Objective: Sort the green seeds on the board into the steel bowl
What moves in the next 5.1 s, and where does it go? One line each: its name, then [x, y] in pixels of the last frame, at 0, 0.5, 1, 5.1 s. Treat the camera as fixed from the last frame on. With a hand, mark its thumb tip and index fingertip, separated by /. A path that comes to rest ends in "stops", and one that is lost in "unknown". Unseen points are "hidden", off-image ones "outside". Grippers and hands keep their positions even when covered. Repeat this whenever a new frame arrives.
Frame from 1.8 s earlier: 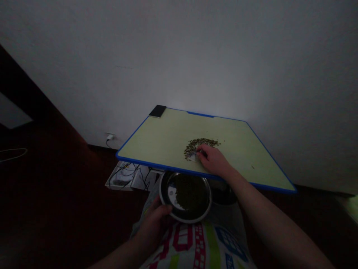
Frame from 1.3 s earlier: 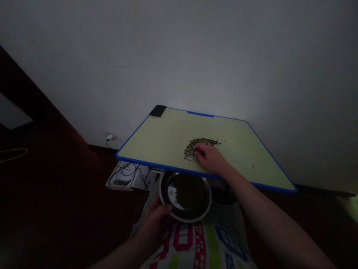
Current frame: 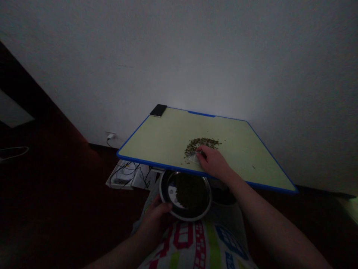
steel bowl of green seeds: [186, 194] [186, 193] [186, 194] [172, 175]
small clear plastic scraper: [194, 157] [194, 158] [193, 156] [222, 161]
right hand: [197, 154]/[195, 153] [198, 156]/[195, 154] [196, 153]/[194, 151] [226, 157]/[222, 158]

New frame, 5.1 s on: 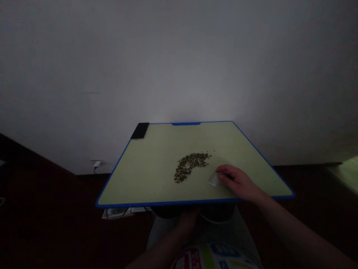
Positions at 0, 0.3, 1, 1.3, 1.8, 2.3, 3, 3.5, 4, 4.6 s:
steel bowl of pale grains: hidden [216, 212] [220, 222] [212, 224] [205, 227] [205, 230] [204, 232] [203, 230] [201, 228] [204, 228]
small clear plastic scraper: [215, 179] [216, 177] [223, 160] [223, 160] [217, 157] [211, 159] [210, 163] stops
right hand: [219, 175]/[215, 174] [219, 174]/[218, 172] [225, 156]/[226, 156] [225, 156]/[224, 155] [222, 154]/[217, 153] [216, 155]/[212, 153] [214, 161]/[210, 158] stops

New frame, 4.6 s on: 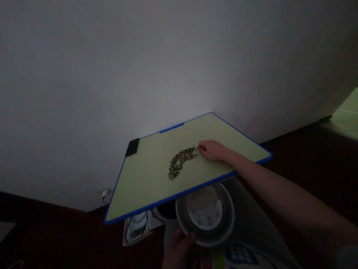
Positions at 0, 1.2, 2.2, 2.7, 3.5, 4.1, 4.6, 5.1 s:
small clear plastic scraper: [199, 153] [196, 154] [197, 153] [195, 153] [195, 154] [195, 158] stops
right hand: [201, 151]/[199, 150] [198, 151]/[195, 151] [199, 151]/[195, 151] [197, 151]/[193, 151] [198, 152]/[194, 152] stops

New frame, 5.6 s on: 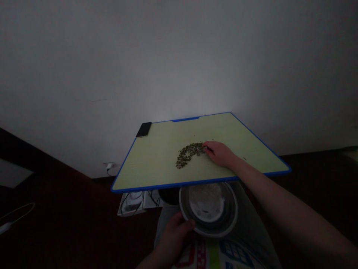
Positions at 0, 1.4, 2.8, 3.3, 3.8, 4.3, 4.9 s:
small clear plastic scraper: [201, 150] [195, 155] [196, 154] [199, 155] [196, 154] [194, 154] [193, 154]
right hand: [205, 150]/[201, 148] [198, 153]/[194, 152] [199, 153]/[196, 151] [202, 153]/[199, 152] [200, 154]/[197, 152] [198, 153]/[195, 152] [198, 154]/[194, 153]

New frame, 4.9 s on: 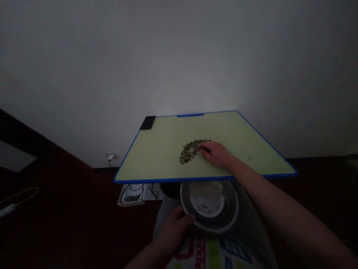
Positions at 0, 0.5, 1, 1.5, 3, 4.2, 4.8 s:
small clear plastic scraper: [197, 150] [198, 154] [198, 153] [198, 153] [199, 153] [196, 152] [208, 152]
left hand: [197, 216]/[198, 211] [196, 214]/[197, 209] [195, 211]/[196, 206] [194, 208]/[197, 204] [194, 208]/[196, 202] [193, 214]/[196, 209] [193, 216]/[194, 212]
right hand: [201, 150]/[198, 149] [202, 153]/[198, 152] [202, 151]/[198, 150] [201, 152]/[197, 152] [203, 152]/[199, 151] [198, 152]/[195, 153] [213, 151]/[208, 150]

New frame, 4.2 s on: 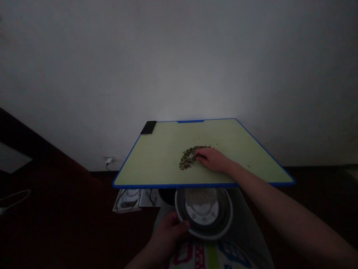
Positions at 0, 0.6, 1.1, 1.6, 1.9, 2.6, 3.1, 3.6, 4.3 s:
steel bowl of pale grains: [204, 208] [204, 209] [203, 209] [201, 209] [199, 209] [199, 209] [199, 208] [199, 209] [194, 206]
small clear plastic scraper: [196, 158] [207, 159] [220, 166] [197, 166] [194, 168] [193, 176] [200, 179] [217, 172] [194, 174]
left hand: [192, 222]/[195, 217] [192, 224]/[193, 219] [193, 224]/[194, 219] [189, 225]/[190, 221] [187, 226]/[188, 222] [189, 226]/[190, 221] [188, 226]/[189, 222] [189, 225]/[189, 222] [185, 222]/[185, 218]
right hand: [198, 158]/[194, 159] [212, 157]/[208, 156] [224, 164]/[225, 165] [202, 165]/[202, 165] [197, 167]/[196, 166] [195, 174]/[193, 174] [205, 175]/[201, 175] [221, 168]/[218, 169] [198, 170]/[195, 170]

